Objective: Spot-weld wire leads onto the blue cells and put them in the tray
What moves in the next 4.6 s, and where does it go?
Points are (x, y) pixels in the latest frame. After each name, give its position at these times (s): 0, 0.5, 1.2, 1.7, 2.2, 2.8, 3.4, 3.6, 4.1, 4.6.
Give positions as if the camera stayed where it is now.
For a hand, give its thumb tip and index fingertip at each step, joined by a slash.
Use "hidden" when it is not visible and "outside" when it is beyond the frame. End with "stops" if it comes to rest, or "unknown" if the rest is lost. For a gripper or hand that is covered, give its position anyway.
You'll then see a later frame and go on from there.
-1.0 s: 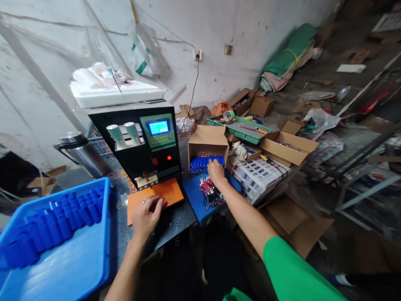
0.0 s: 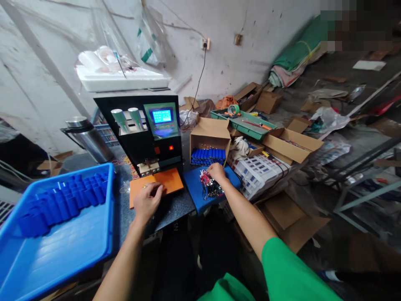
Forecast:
blue cylindrical cell: hidden hidden hidden hidden hidden hidden (94, 203) (94, 204) (148, 187) (153, 185)
thin wire lead: (207, 171) (212, 157) (181, 167) (173, 174) (170, 186) (160, 194) (160, 191) (163, 190) (167, 183) (164, 183)
left hand: (162, 186)/(161, 187) (162, 186)/(161, 186) (177, 190)/(177, 187) (168, 190)/(168, 187) (163, 193)/(164, 195) (115, 206)/(114, 201) (104, 204)/(100, 198) (101, 203)/(96, 198) (158, 186)/(155, 183) (162, 185)/(160, 185)
right hand: (208, 170)/(207, 172) (212, 154)/(214, 156) (180, 163)/(184, 166) (173, 167)/(177, 171) (169, 177)/(170, 180) (162, 191)/(165, 192) (163, 189)/(165, 191) (165, 186)/(168, 189) (169, 181)/(170, 184) (166, 179)/(168, 182)

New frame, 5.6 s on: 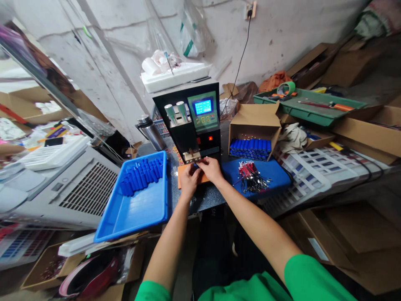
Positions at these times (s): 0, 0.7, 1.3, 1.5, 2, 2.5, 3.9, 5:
thin wire lead: (197, 164) (197, 163) (198, 164) (199, 166) (200, 167) (201, 168) (202, 168) (203, 172)
left hand: (200, 168)/(200, 164) (200, 168)/(199, 163) (201, 167)/(200, 165) (200, 168)/(200, 166) (201, 168)/(199, 166) (201, 171)/(199, 167) (202, 169)/(200, 168) (198, 178)/(199, 180)
right hand: (198, 161)/(198, 165) (197, 162)/(197, 164) (199, 165)/(200, 166) (200, 166)/(202, 169) (201, 167)/(204, 171) stops

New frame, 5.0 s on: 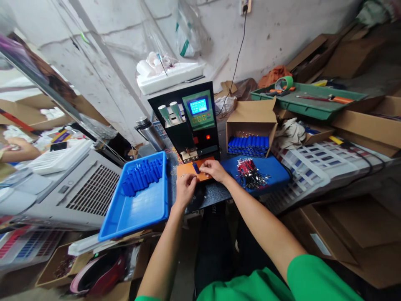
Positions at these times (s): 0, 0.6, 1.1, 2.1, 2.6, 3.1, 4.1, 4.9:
thin wire lead: (200, 171) (197, 173) (200, 167) (200, 164) (196, 163) (195, 162) (195, 164) (201, 168)
left hand: (196, 177)/(197, 179) (195, 178)/(196, 174) (198, 174)/(200, 165) (198, 167)/(199, 164) (197, 168)/(197, 163) (197, 168)/(198, 163) (197, 168)/(198, 164) (199, 172)/(200, 167)
right hand: (199, 169)/(201, 170) (198, 170)/(200, 172) (201, 163)/(204, 166) (201, 161)/(204, 165) (196, 161)/(198, 164) (192, 160)/(197, 164) (193, 161)/(197, 164) (197, 171)/(200, 169)

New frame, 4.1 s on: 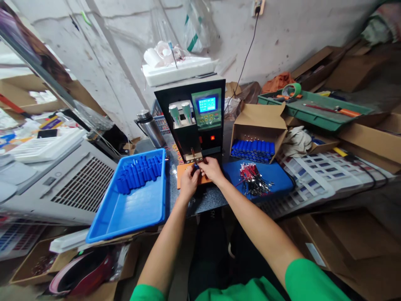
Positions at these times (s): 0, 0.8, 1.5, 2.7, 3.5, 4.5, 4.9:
blue cylindrical cell: (195, 168) (200, 170) (205, 166) (252, 144) hidden hidden hidden
thin wire lead: (198, 165) (204, 169) (213, 167) hidden hidden hidden hidden
thin wire lead: hidden hidden hidden hidden (235, 178) (233, 156) (215, 170)
left hand: (200, 169)/(200, 165) (201, 173)/(202, 168) (203, 170)/(200, 164) (202, 171)/(203, 169) (203, 171)/(204, 169) (204, 172)/(204, 168) (215, 177)/(216, 175)
right hand: (196, 161)/(200, 165) (201, 173)/(203, 170) (209, 165)/(207, 170) (250, 146)/(248, 143) (240, 181)/(236, 182) (233, 153)/(236, 153) (215, 162)/(218, 162)

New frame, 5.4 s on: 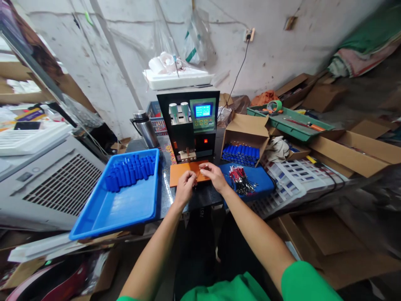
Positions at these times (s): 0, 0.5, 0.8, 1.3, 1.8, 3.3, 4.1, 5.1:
blue cylindrical cell: hidden hidden hidden (143, 174) (186, 168) (188, 168) stops
thin wire lead: (200, 170) (194, 174) (194, 173) (195, 173) (197, 170) (192, 164) (192, 165) (195, 167)
left hand: (196, 175)/(196, 180) (184, 177)/(183, 180) (147, 178)/(144, 169) (150, 172)/(147, 169) (192, 170)/(189, 167) (194, 170)/(194, 165) (194, 170)/(194, 165) (188, 168)/(187, 164)
right hand: (201, 170)/(200, 167) (196, 173)/(196, 174) (196, 172)/(197, 174) (198, 170)/(199, 172) (199, 168)/(199, 170) (193, 163)/(193, 164) (193, 162)/(193, 164) (197, 167)/(198, 171)

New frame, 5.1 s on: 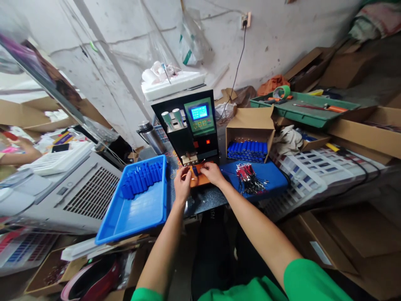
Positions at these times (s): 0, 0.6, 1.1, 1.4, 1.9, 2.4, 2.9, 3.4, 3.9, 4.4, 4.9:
left hand: (192, 172)/(190, 167) (197, 179)/(196, 180) (197, 177)/(195, 177) (201, 180)/(201, 171) (198, 173)/(197, 172) (200, 171)/(198, 171) (197, 172)/(198, 170) stops

